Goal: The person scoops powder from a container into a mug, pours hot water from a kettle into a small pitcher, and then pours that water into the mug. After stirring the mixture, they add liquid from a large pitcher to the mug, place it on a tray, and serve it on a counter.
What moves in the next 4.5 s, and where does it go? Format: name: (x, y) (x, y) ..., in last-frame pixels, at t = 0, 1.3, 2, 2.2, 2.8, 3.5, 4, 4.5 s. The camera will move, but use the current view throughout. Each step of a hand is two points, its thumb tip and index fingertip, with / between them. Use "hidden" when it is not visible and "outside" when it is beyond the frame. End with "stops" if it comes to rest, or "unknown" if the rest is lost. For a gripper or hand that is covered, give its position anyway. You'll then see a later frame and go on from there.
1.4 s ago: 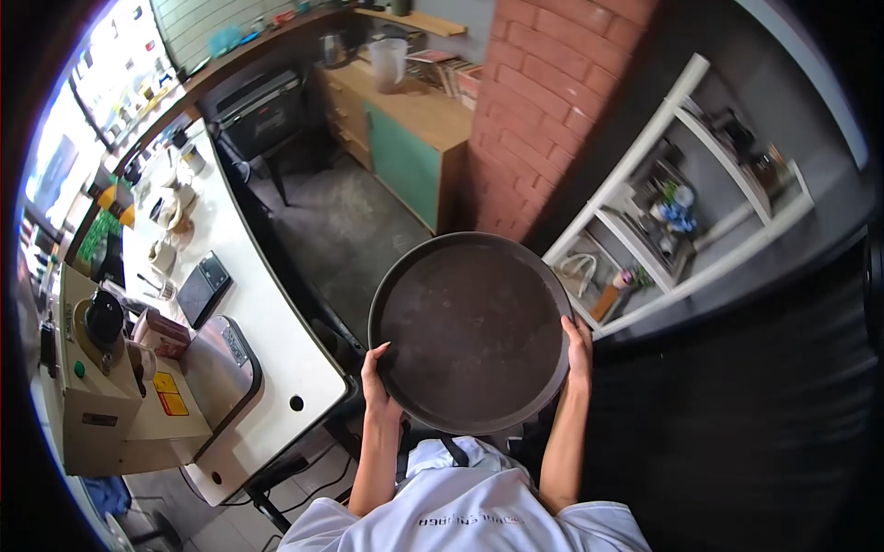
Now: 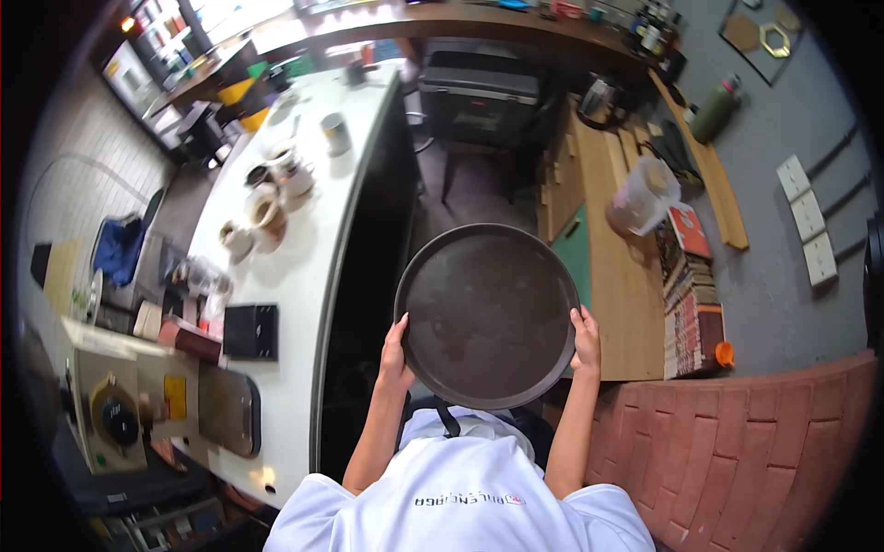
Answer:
round dark brown tray: (486, 316) (611, 315) (621, 312) (621, 312) (621, 312) hidden hidden hidden
left hand: (402, 320)/(420, 314) (585, 269)/(579, 271) (575, 264)/(568, 256) (542, 237)/(541, 236) (414, 166)/(420, 171) (313, 181)/(314, 184) (309, 173)/(278, 189) (305, 164)/(279, 175)
right hand: (570, 312)/(566, 304) (634, 356)/(644, 363) (640, 301)/(652, 302) (620, 252)/(628, 247) (453, 142)/(448, 145) (348, 146)/(349, 124) (337, 150)/(330, 135) (326, 140)/(321, 127)

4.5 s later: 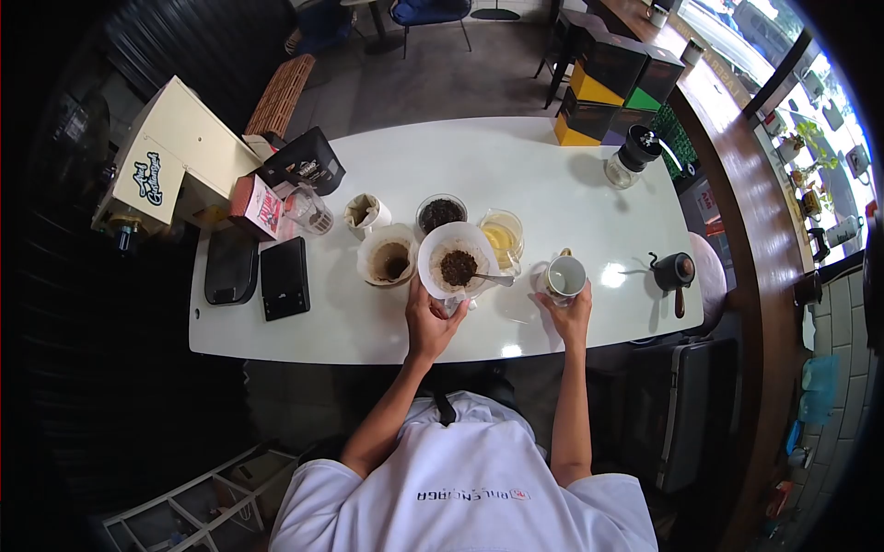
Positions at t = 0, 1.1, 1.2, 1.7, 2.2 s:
left hand: (467, 300)/(439, 269) (464, 302)/(447, 272) (456, 304)/(436, 270) (413, 321)/(399, 292) (424, 383)/(437, 319)
right hand: (536, 296)/(563, 272) (502, 273)/(507, 298) (501, 274)/(507, 298) (501, 292)/(499, 316) (420, 365)/(444, 319)

